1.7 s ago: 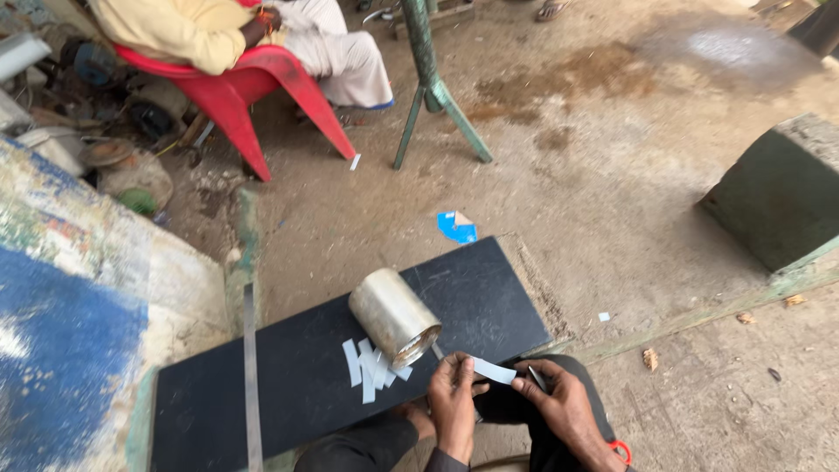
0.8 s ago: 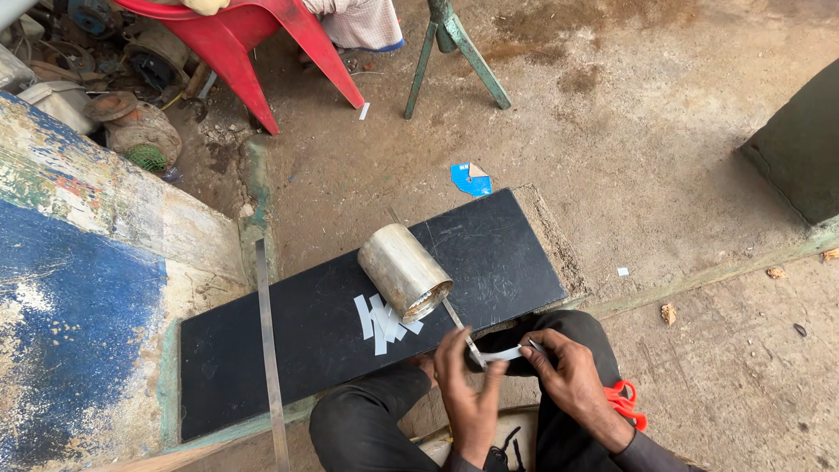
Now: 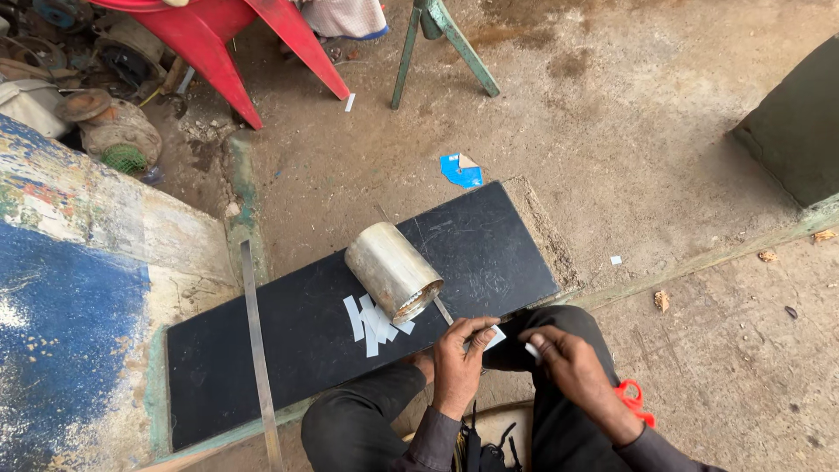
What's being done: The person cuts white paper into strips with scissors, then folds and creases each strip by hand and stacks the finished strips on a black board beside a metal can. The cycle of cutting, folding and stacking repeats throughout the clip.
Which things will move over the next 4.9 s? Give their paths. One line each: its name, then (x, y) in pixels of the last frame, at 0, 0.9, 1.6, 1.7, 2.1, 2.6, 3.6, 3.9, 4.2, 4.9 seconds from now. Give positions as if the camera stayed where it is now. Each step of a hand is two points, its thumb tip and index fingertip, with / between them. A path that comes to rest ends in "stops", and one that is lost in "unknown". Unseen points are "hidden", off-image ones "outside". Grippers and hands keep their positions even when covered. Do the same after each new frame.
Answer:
red-handled scissors: (606, 391) (606, 377) (577, 286) (577, 284) (579, 280) (578, 273) stops
white paper strip: (494, 337) hidden (480, 287) stops
left hand: (495, 329)/(496, 321) (494, 283)/(489, 280) (522, 328)/(498, 292) (522, 327)/(498, 290) (526, 324)/(500, 287) (527, 325)/(501, 289) (525, 321)/(501, 285) (520, 313)/(499, 281) (514, 314)/(491, 279) (516, 316)/(492, 281)
right hand: (535, 341)/(525, 340) (546, 343)/(542, 333) (520, 284)/(517, 278) (523, 286)/(518, 280) (523, 282)/(520, 278) (533, 285)/(519, 275) (526, 277)/(515, 261) (523, 277)/(523, 270) (522, 278)/(520, 272) (533, 291)/(517, 276)

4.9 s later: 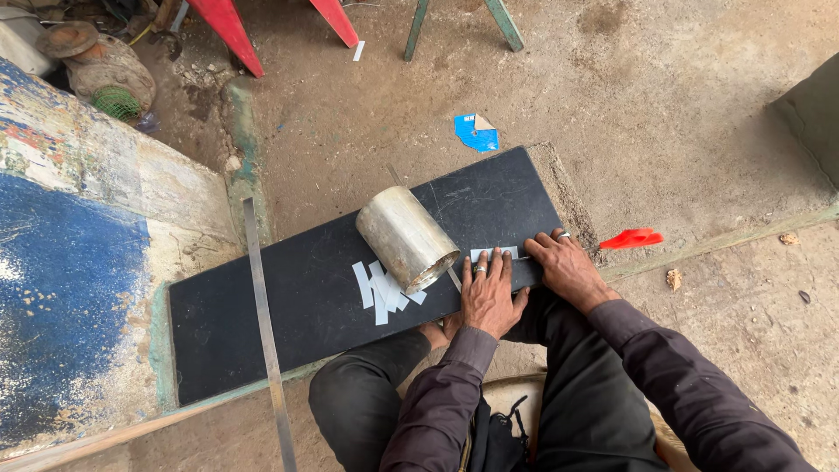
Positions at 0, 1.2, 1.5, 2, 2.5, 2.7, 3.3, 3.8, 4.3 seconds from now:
red-handled scissors: (598, 245) (521, 244) stops
white paper strip: (494, 253) (482, 345) (505, 352) (511, 340) (512, 351) (511, 355) (520, 376) (505, 334) (477, 273)
left hand: (527, 289)/(504, 251) (472, 336)/(471, 327) (497, 344)/(495, 337) (507, 348)/(499, 340) (505, 357)/(506, 335) (505, 360)/(509, 342) (506, 359)/(510, 349) (495, 336)/(499, 323) (449, 295)/(439, 281)
right hand: (546, 264)/(530, 247) (506, 328)/(496, 321) (516, 340)/(514, 338) (525, 343)/(524, 333) (516, 365)/(510, 348) (513, 374)/(507, 353) (507, 406)/(503, 353) (501, 344)/(509, 322) (483, 281)/(485, 273)

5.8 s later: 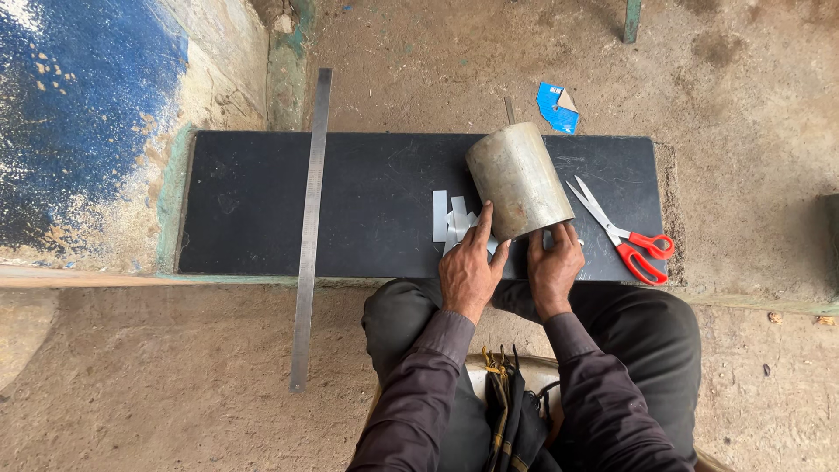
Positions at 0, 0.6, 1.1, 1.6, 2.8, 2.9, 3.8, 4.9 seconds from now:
left hand: (509, 242)/(486, 202) (510, 242)/(488, 202) (510, 240)/(489, 200) (510, 239)/(489, 200) (510, 239)/(489, 200) (511, 240)/(490, 200) (509, 241)/(488, 201) (494, 127)/(477, 133)
right hand: (537, 230)/(547, 224) (536, 228)/(554, 212) (534, 238)/(552, 230) (529, 234)/(555, 228) (537, 228)/(546, 226) (540, 228)/(546, 223) (540, 226)/(549, 224) (515, 270)/(508, 238)

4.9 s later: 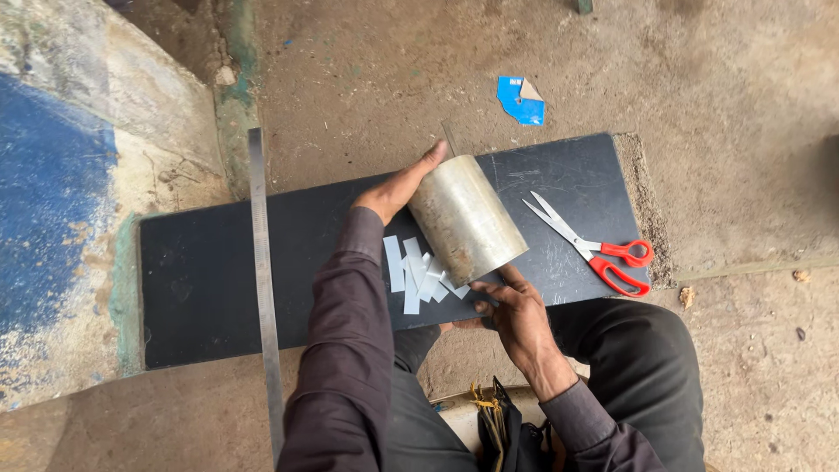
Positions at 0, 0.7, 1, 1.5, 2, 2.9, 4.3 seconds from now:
white paper strip: hidden hidden hidden hidden (458, 296) (508, 339) (511, 348)
left hand: (442, 152)/(435, 152) (443, 172)/(435, 177) (412, 160)/(412, 154) (433, 270)/(409, 256) (458, 315)/(435, 305) (498, 317)/(499, 314) (509, 328)/(505, 321)
right hand: (494, 296)/(485, 259) (511, 310)/(507, 279) (531, 318)/(525, 288) (546, 323)/(536, 295) (517, 316)/(505, 297) (512, 315)/(507, 308) (514, 324)/(512, 315)

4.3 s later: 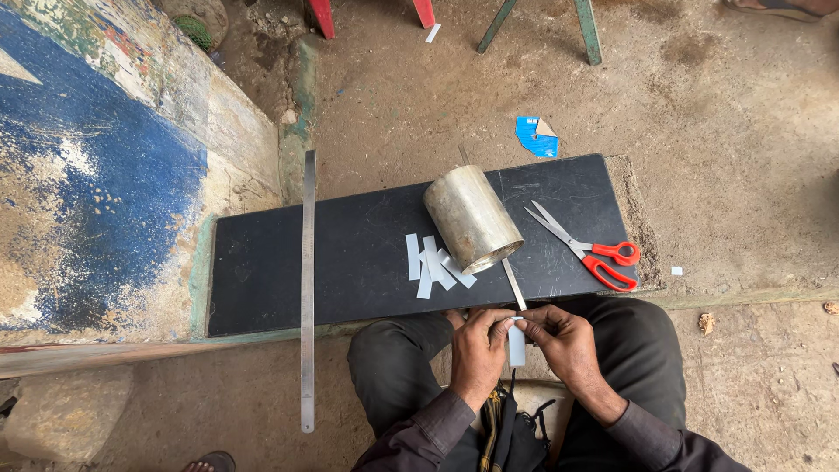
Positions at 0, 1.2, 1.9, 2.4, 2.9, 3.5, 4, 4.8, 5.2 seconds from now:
white paper strip: (516, 344) (522, 336) (522, 294) (527, 329) (525, 338) (524, 338) (525, 342) (518, 328) (501, 302)
left hand: (513, 320)/(510, 315) (517, 317)/(517, 315) (495, 299)/(496, 293) (517, 321)/(517, 317) (517, 318)/(520, 312) (516, 318)/(516, 310) (517, 318)/(517, 315) (519, 310)/(518, 310) (507, 292)/(501, 294)
right hand: (521, 325)/(521, 317) (528, 316)/(524, 311) (546, 301)/(539, 298) (532, 312)/(527, 303) (529, 317)/(525, 308) (529, 319)/(527, 310) (529, 320)/(529, 313) (530, 303)/(527, 301) (543, 302)/(539, 294)

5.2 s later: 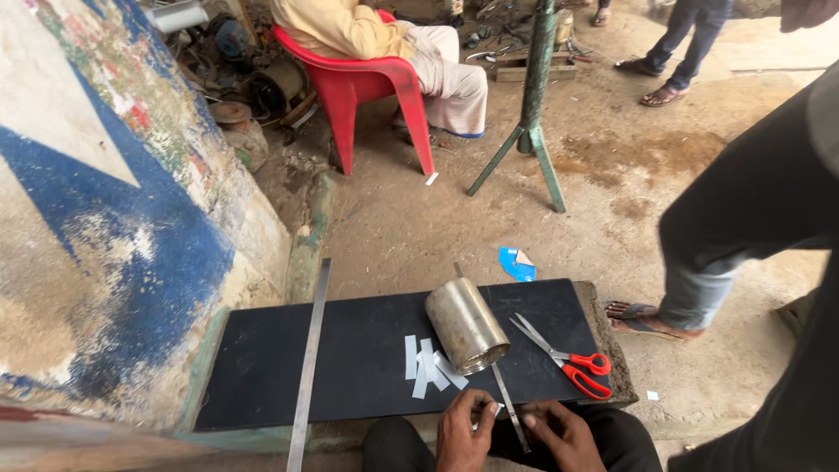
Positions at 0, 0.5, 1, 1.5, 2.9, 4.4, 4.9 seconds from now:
red-handled scissors: (560, 358) (560, 358) (554, 350) (588, 360) (606, 372) stops
white paper strip: (490, 413) (483, 409) (492, 390) (499, 376) (520, 377) stops
left hand: (495, 402)/(490, 404) (487, 399)/(484, 404) (510, 413)/(504, 410) (534, 384)/(533, 382) (568, 425)/(537, 378) stops
right hand: (530, 419)/(526, 411) (547, 420)/(544, 412) (533, 342)/(543, 323) (558, 342)/(565, 336) (564, 379)/(555, 371) (562, 371)/(555, 364) (557, 377)/(552, 370)

